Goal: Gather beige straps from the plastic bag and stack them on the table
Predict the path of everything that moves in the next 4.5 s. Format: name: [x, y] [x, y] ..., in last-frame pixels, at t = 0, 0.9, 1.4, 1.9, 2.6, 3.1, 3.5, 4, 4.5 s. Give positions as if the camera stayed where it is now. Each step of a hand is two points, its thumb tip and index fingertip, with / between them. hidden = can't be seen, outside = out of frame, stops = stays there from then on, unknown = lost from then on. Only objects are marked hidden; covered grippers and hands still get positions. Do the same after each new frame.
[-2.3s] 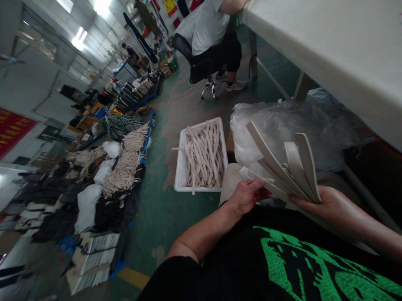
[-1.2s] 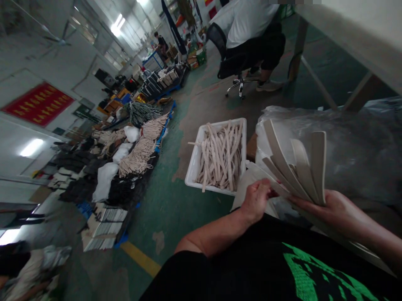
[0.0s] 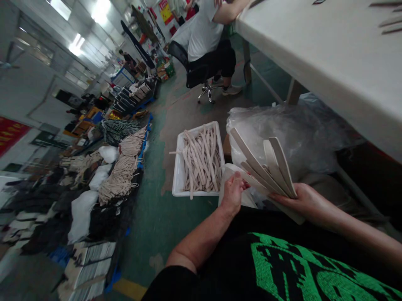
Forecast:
bunch of beige straps: hidden [290, 166] [318, 175] [326, 166] [337, 151] [314, 154] [320, 154] [327, 153] hidden
single beige strap: [254, 183] [274, 195] [267, 194] [252, 201] [259, 214] [252, 224] [274, 184] [225, 191] [163, 130]
left hand: [241, 173]/[251, 177] [265, 184]/[278, 196] [234, 174]/[251, 181] [231, 153]/[228, 148] [278, 185]/[276, 183] unknown

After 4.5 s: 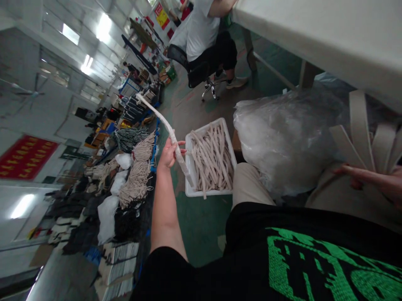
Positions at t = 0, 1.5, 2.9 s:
bunch of beige straps: hidden [294, 148] [362, 117]
small white plastic piece: hidden [263, 168] [297, 134]
left hand: [178, 144]/[175, 135] [268, 156]/[247, 170] [281, 167]/[273, 155]

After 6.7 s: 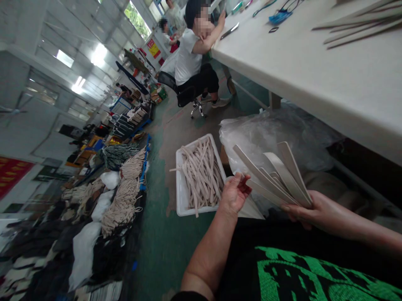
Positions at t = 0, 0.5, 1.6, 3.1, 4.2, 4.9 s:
bunch of beige straps: [286, 186] [282, 184] [280, 182] [277, 190] [275, 184] [254, 175]
small white plastic piece: [239, 176] [239, 177] [238, 177] [239, 178] [244, 179] [208, 172]
left hand: [239, 170]/[243, 176] [241, 172]/[249, 177] [242, 176]/[243, 179] [240, 174]/[241, 180] [252, 180]/[249, 183] [240, 186]/[242, 187]
right hand: [279, 208]/[294, 219] [273, 201]/[286, 209] [273, 202]/[286, 209] [273, 208]/[284, 214] [271, 201]/[284, 210] [253, 194]/[262, 199]

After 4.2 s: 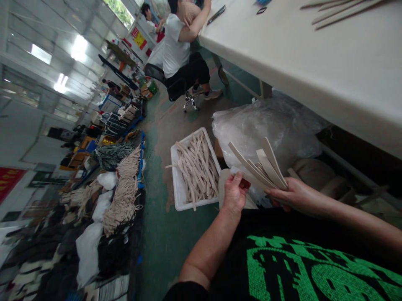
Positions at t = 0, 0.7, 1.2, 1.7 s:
bunch of beige straps: [265, 174] [244, 167] [248, 175] [247, 171]
small white plastic piece: [235, 171] [200, 167] [206, 185] [203, 175]
left hand: [243, 171]/[240, 174] [231, 179]/[233, 179] [227, 183]/[227, 187] [236, 184]/[238, 185]
right hand: [261, 191]/[274, 199] [243, 185]/[253, 189] [244, 191]/[252, 193] [246, 190]/[254, 190]

